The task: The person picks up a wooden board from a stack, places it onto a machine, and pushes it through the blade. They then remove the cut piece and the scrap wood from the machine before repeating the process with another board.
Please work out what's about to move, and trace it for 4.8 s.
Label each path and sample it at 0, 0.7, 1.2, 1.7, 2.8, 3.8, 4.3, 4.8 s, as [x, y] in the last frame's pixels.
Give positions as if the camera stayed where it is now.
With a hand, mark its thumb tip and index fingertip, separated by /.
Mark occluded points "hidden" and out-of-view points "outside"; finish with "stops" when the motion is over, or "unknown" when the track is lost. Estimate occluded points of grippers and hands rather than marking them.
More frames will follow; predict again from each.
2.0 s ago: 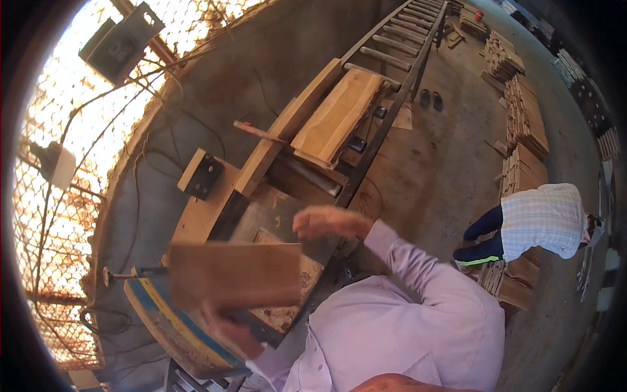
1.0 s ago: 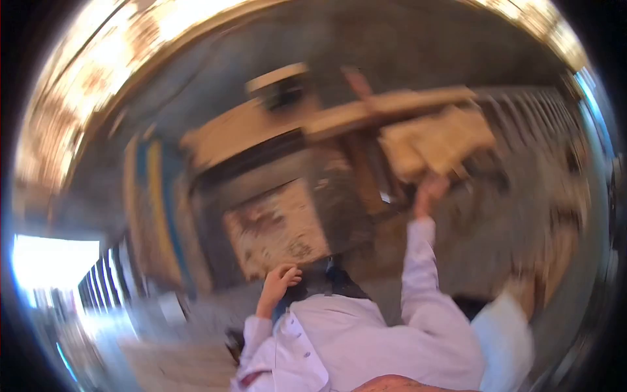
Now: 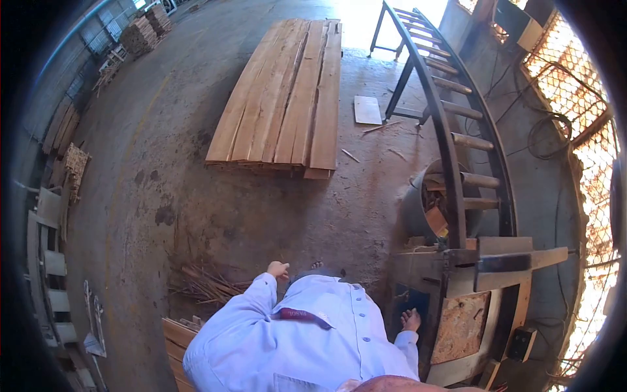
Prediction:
long wooden board: [242, 93] [242, 93] [242, 93] [242, 93] [230, 102] [294, 97] [316, 192] [346, 175]
left hand: [290, 264]/[289, 271] [292, 202]/[291, 203] [234, 209]/[235, 214] [223, 177]/[222, 177] [209, 145]/[212, 151] [261, 131]/[263, 139] [280, 139]/[289, 146] [311, 135]/[317, 141]
right hand: [414, 308]/[411, 308] [380, 253]/[383, 256] [344, 185]/[346, 188] [325, 154]/[326, 159] [269, 143]/[273, 148] [334, 172]/[332, 175] [399, 327]/[391, 334] [445, 303]/[439, 313]

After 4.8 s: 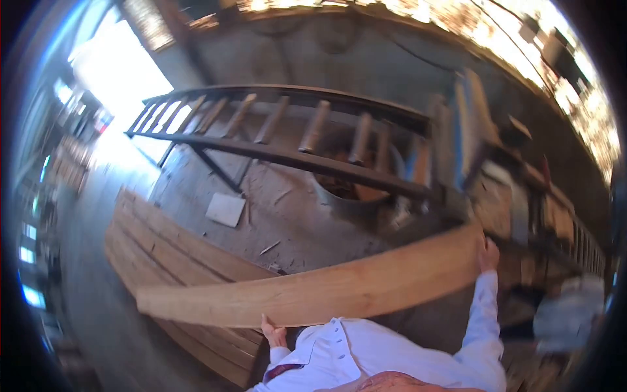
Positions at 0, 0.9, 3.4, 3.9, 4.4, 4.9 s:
long wooden board: [318, 294] [358, 179] [182, 165] stops
long wooden board: [171, 328] [171, 328] [171, 328] [171, 328] [179, 356] [149, 352]
left hand: [261, 314]/[268, 307] [314, 183]/[316, 183] outside [241, 389]/outside [234, 383]/[235, 386] [213, 390]/[216, 391]
right hand: [481, 237]/[484, 241] [512, 255]/[506, 257] [251, 312]/[256, 309] [294, 356]/[302, 353] [278, 371]/[284, 370] [274, 377]/[280, 375]

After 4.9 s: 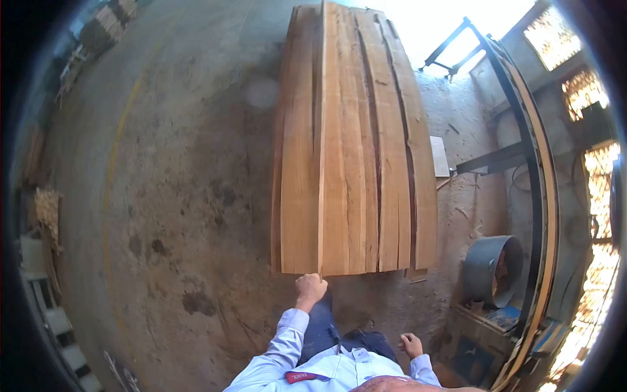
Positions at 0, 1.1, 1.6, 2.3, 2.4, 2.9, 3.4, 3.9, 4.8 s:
long wooden board: [322, 147] [479, 325] [469, 341] [509, 289] [516, 286] [545, 290] [534, 308] [541, 300] [541, 299]
left hand: [322, 281]/[314, 281] [439, 336]/[433, 334] [444, 291]/[444, 291] [491, 273]/[488, 271] [505, 273]/[502, 270] [542, 281]/[541, 279] [544, 288]/[541, 286] [547, 284]/[541, 283] [547, 290]/[542, 286]
right hand: [402, 336]/[401, 336] [476, 380]/[476, 376] outside [498, 377]/[491, 380] [496, 379]/[489, 382] outside/[491, 391] [509, 388]/[506, 388] [519, 378]/[516, 378] [517, 376]/[514, 377]

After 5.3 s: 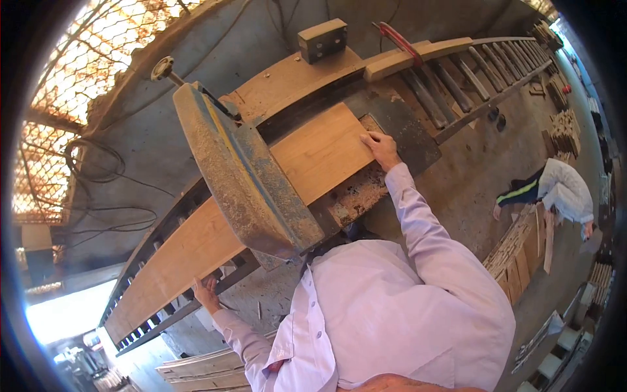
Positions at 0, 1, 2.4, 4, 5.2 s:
long wooden board: [201, 243] [315, 146] [209, 220] [193, 235] [220, 209]
left hand: [193, 278]/[200, 275] [209, 257]/[214, 249] [225, 243]/[221, 243] [222, 252]/[202, 247] [200, 253]/[211, 247]
right hand: [365, 137]/[365, 136] [385, 110]/[384, 108] [386, 110]/[383, 109] [385, 120]/[399, 109] [382, 116]/[394, 108]

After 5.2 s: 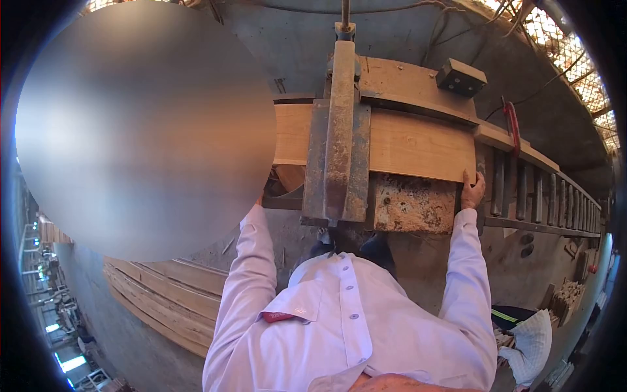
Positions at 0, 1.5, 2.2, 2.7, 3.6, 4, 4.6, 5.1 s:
long wooden board: [291, 135] [221, 134] [208, 139] [226, 132] [255, 133] [258, 135] [275, 134] [288, 135]
short cut wooden piece: hidden [501, 195] [529, 201] stops
left hand: [239, 158]/[251, 160] [242, 158]/[249, 159] [255, 158]/[259, 156] [239, 161]/[242, 155] [285, 168]/[285, 165] [282, 166]/[279, 160] [247, 155]/[254, 162] [248, 155]/[254, 161]
right hand: [467, 170]/[478, 172] [519, 216]/[517, 210] [473, 193]/[487, 193] [474, 194]/[486, 194] [472, 176]/[482, 177] stops

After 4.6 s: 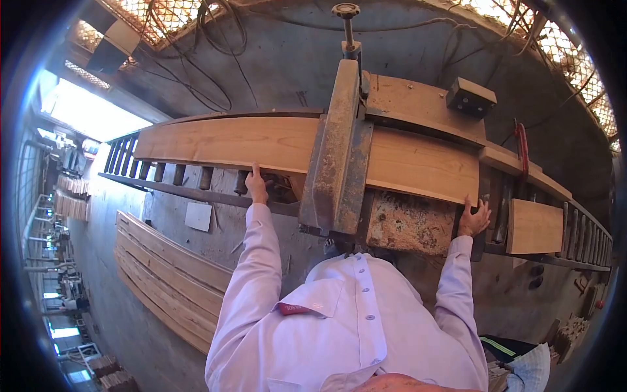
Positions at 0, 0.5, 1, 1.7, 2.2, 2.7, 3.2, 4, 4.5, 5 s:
long wooden board: [279, 144] [292, 146] [282, 145] [285, 150] [238, 146] [224, 144] [217, 142] [245, 141] [273, 146] [296, 139]
short cut wooden piece: hidden hidden hidden hidden [439, 217] [536, 227] [545, 228] stops
left hand: [254, 162]/[261, 168] [255, 162]/[262, 167] [255, 163]/[262, 169] [264, 163]/[266, 173] [266, 164]/[268, 172] [269, 166]/[268, 162] [267, 172]/[263, 163] [259, 156]/[262, 156] [296, 171]/[300, 170] [273, 170]/[272, 165]
right hand: [468, 198]/[481, 200] [469, 198]/[483, 201] [458, 212]/[460, 211] [422, 184]/[416, 189] [458, 243]/[455, 241] [544, 249]/[545, 255] [477, 221]/[492, 222] [479, 212]/[491, 217] [475, 198]/[483, 201] [471, 198]/[480, 200]

